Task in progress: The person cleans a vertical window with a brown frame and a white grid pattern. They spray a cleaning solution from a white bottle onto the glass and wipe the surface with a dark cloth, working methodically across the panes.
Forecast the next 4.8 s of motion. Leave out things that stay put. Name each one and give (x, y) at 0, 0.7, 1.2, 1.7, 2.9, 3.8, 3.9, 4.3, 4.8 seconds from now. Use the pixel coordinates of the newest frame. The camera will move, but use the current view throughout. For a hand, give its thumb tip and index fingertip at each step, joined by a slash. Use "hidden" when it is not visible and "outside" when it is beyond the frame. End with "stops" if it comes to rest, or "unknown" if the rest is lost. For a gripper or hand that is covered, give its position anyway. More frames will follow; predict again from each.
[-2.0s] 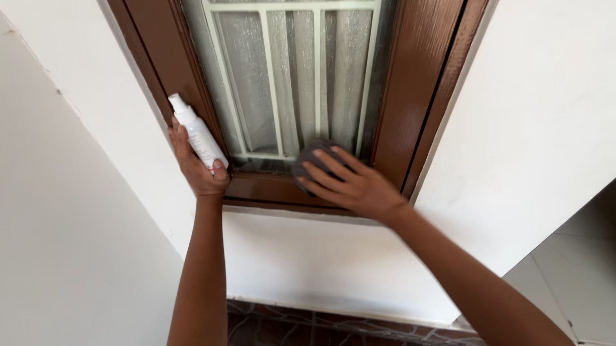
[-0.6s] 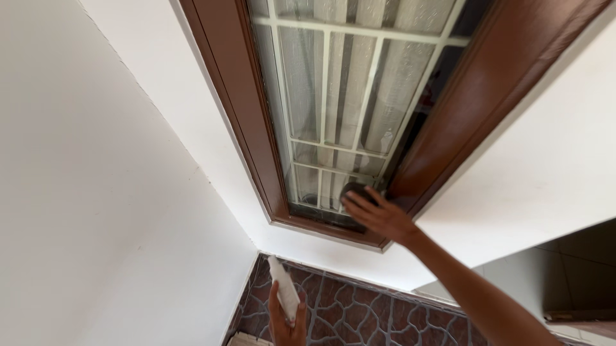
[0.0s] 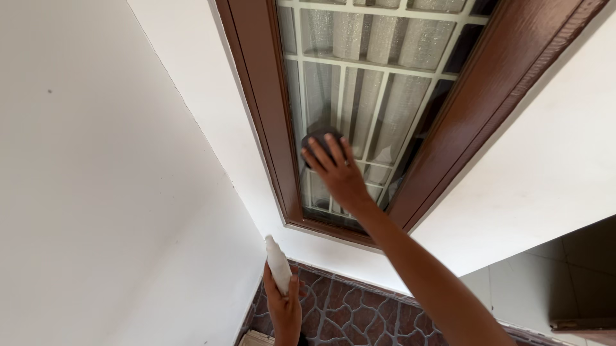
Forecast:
white spray bottle: (278, 266) (284, 197) (304, 180) (304, 180) (302, 178) (298, 181) (299, 180) (301, 182) (295, 182)
dark folded cloth: (323, 150) (397, 166) (362, 176) (420, 146) (371, 163) (371, 173) (395, 180) (402, 154) (411, 185)
left hand: (293, 275)/(271, 259) (301, 206)/(288, 184) (322, 192)/(307, 167) (320, 193)/(311, 170) (317, 191)/(316, 182) (314, 193)/(315, 185) (314, 192)/(315, 184) (318, 192)/(311, 171) (312, 193)/(309, 182)
right hand: (326, 167)/(302, 150) (391, 181)/(387, 158) (353, 190)/(353, 173) (403, 154)/(434, 143) (365, 171)/(364, 155) (369, 183)/(362, 168) (392, 189)/(388, 172) (393, 166)/(393, 146) (405, 196)/(401, 177)

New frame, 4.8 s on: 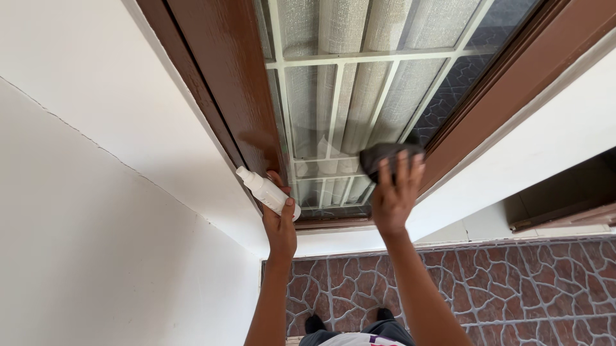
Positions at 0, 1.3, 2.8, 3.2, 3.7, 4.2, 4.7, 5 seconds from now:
white spray bottle: (268, 193) (260, 203) (309, 241) (369, 247) (410, 237) (404, 249) (407, 256) (415, 242)
dark folded cloth: (391, 162) (330, 182) (357, 239) (397, 289) (365, 264) (375, 261) (377, 276) (387, 267)
left hand: (290, 200)/(283, 187) (279, 204)/(273, 192) (355, 244)/(327, 232) (400, 285)/(367, 240) (340, 258)/(346, 236) (373, 258)/(356, 237) (357, 260)/(379, 255) (366, 261)/(373, 246)
right hand: (387, 174)/(380, 159) (335, 194)/(313, 191) (386, 260)/(379, 234) (370, 262)/(369, 235) (397, 235)/(394, 230) (385, 257)/(385, 245) (392, 263)/(384, 246) (398, 249)/(400, 243)

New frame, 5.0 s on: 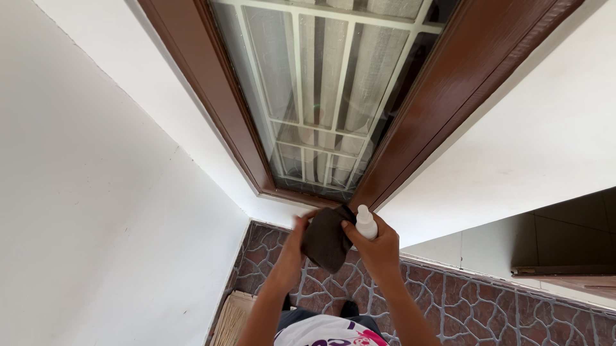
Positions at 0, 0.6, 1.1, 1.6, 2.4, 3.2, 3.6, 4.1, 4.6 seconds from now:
white spray bottle: (366, 225) (396, 231) (374, 202) (334, 196) (332, 187) (416, 172) (402, 165) (400, 147) (389, 141)
dark folded cloth: (328, 237) (332, 228) (309, 229) (265, 231) (274, 179) (311, 120) (300, 142) (346, 106) (290, 124)
left hand: (304, 220)/(323, 214) (326, 230)/(328, 220) (288, 239)/(311, 221) (244, 237)/(270, 215) (274, 187)/(257, 181) (320, 132)/(289, 130) (310, 149)/(282, 146) (357, 120)/(335, 110) (292, 132)/(285, 121)
right hand: (346, 225)/(352, 222) (385, 217)/(382, 211) (370, 199)/(359, 190) (345, 182)/(324, 184) (327, 175)/(332, 175) (400, 177)/(413, 159) (393, 175)/(397, 148) (390, 163)/(404, 132) (376, 151)/(396, 126)

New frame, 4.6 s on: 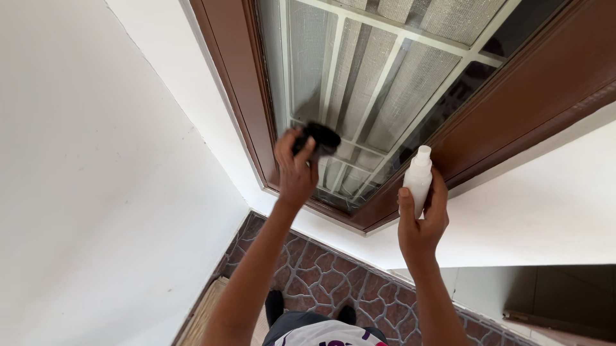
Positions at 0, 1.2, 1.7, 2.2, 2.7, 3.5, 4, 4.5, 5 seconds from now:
dark folded cloth: (316, 141) (320, 98) (293, 107) (361, 149) (301, 75) (305, 117) (335, 123) (310, 108) (363, 118)
left hand: (315, 149)/(313, 138) (324, 116)/(301, 84) (300, 117)/(273, 100) (353, 161)/(357, 145) (290, 96)/(288, 71) (297, 124)/(298, 112) (332, 133)/(332, 119) (296, 104)/(314, 97) (361, 134)/(352, 108)

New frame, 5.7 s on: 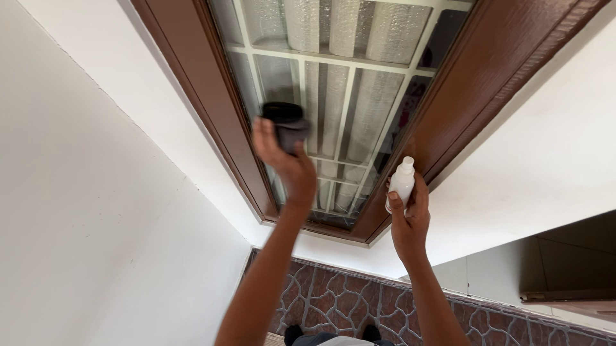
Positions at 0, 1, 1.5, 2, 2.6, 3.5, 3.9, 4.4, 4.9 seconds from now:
white spray bottle: (401, 185) (397, 187) (400, 187) (396, 185) (396, 189) (388, 187) (398, 181) (399, 178) (403, 179)
dark folded cloth: (285, 127) (325, 139) (293, 136) (326, 174) (281, 90) (277, 98) (346, 130) (278, 146) (341, 143)
left hand: (295, 139)/(269, 122) (326, 150)/(315, 136) (285, 143)/(292, 130) (326, 187)/(342, 177) (261, 105)/(274, 85) (277, 116)/(262, 92) (340, 145)/(339, 126) (282, 153)/(266, 143) (336, 154)/(333, 140)
right hand: (392, 193)/(408, 170) (389, 197)/(405, 173) (391, 197)/(409, 174) (386, 194)/(404, 171) (384, 194)/(407, 175) (378, 195)/(401, 177) (388, 188)/(409, 165) (391, 187)/(406, 163) (394, 189)/(409, 164)

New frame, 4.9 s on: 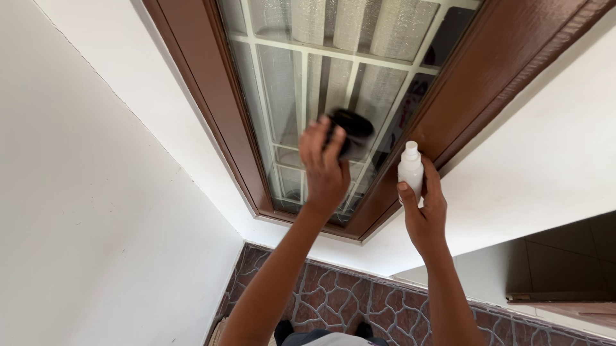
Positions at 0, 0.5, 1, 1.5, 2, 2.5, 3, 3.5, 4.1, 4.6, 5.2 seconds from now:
dark folded cloth: (347, 135) (273, 120) (366, 145) (273, 99) (342, 162) (291, 88) (307, 145) (288, 115) (282, 111) (304, 129) (277, 79)
left hand: (341, 146)/(340, 130) (283, 132)/(262, 115) (360, 157)/(366, 141) (280, 114)/(257, 91) (340, 169)/(347, 155) (296, 105)/(284, 83) (299, 152)/(310, 140) (275, 131)/(283, 109) (266, 121)/(279, 105) (295, 136)/(305, 123) (257, 97)/(272, 73)

